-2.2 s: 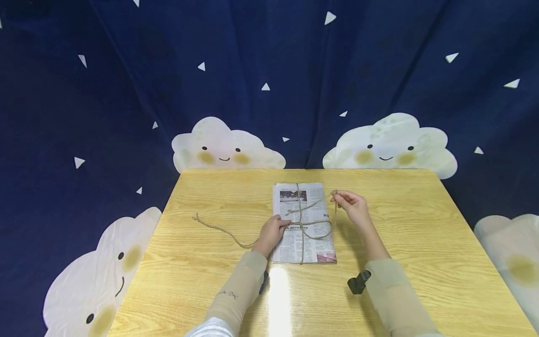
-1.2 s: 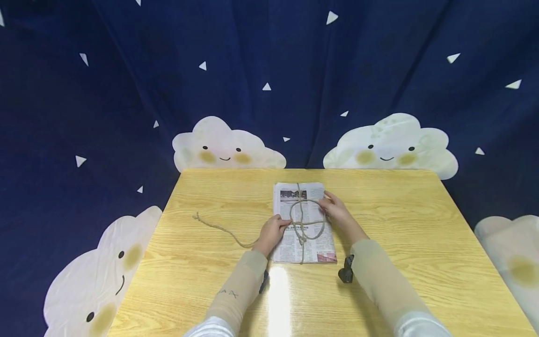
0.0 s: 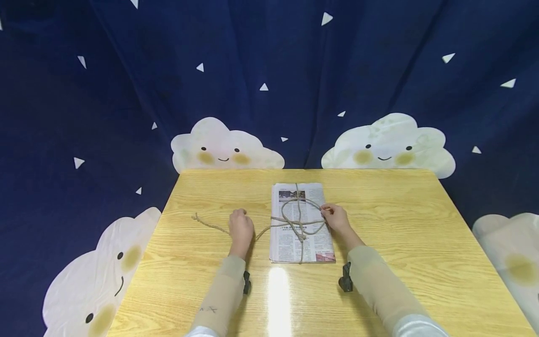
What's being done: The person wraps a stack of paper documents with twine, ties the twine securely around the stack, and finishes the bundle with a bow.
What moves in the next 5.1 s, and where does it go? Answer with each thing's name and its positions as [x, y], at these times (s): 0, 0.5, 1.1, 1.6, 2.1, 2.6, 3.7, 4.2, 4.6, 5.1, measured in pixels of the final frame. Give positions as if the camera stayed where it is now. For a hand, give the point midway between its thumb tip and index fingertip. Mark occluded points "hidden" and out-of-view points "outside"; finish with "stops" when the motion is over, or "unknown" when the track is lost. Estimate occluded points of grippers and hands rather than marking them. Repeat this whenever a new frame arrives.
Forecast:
left hand: [250, 216] [214, 228] [253, 205] [285, 206] [298, 206] [300, 203] [293, 228] [289, 229] [273, 224] [255, 219]
right hand: [324, 209] [324, 209] [324, 209] [325, 208] [324, 209] [323, 215] [319, 207] [326, 212] [343, 211] [359, 213]

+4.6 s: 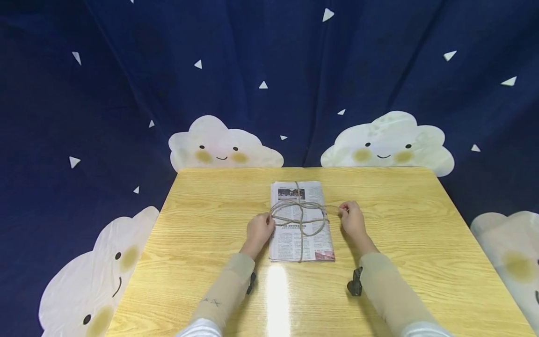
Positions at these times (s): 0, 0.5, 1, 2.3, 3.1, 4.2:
left hand: [273, 223] [255, 218] [239, 215] [250, 208] [280, 214] [277, 213]
right hand: [342, 209] [359, 212] [375, 216] [358, 210] [328, 215] [331, 211]

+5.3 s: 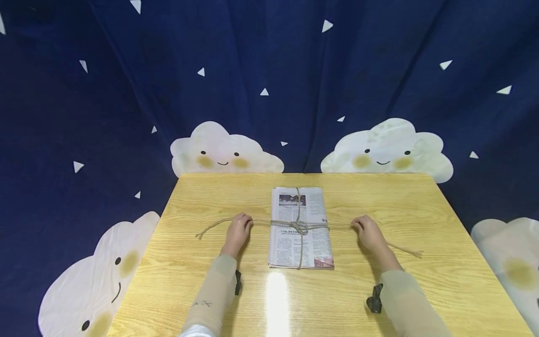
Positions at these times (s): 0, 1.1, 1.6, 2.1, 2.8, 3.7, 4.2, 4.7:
left hand: [255, 221] [274, 221] [282, 224] [284, 223] [272, 221] [268, 226] stops
right hand: [356, 224] [337, 218] [319, 229] [320, 225] [330, 224] [334, 227] stops

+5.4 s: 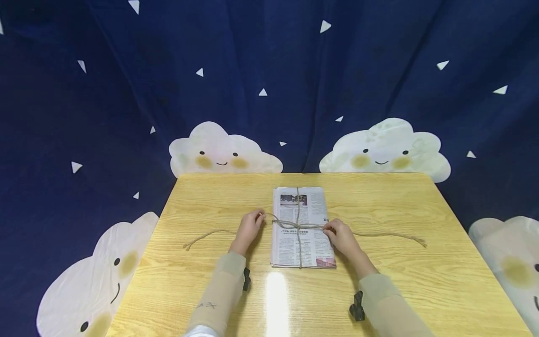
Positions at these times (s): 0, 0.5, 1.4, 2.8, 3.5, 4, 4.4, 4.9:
left hand: [268, 215] [287, 214] [291, 225] [296, 218] stops
right hand: [326, 230] [326, 231] [326, 231] [338, 221] unknown

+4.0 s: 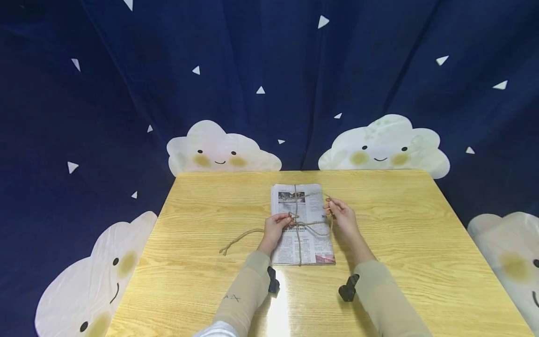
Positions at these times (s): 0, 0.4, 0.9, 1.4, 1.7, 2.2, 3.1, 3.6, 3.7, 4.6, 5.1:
right hand: [330, 201] [318, 214] [328, 209] [310, 213] [321, 206] [323, 211] [317, 204] [310, 208] stops

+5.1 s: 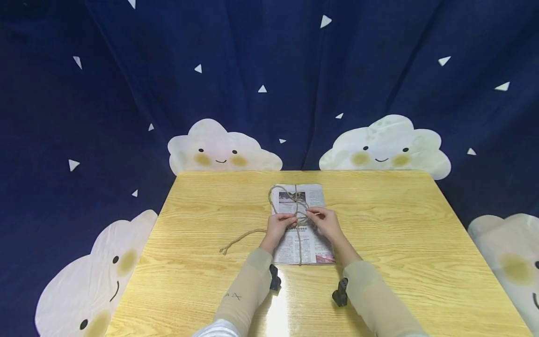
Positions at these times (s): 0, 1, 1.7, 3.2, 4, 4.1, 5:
left hand: [298, 217] [293, 212] [276, 213] [291, 229] [276, 223] [276, 224] [294, 233]

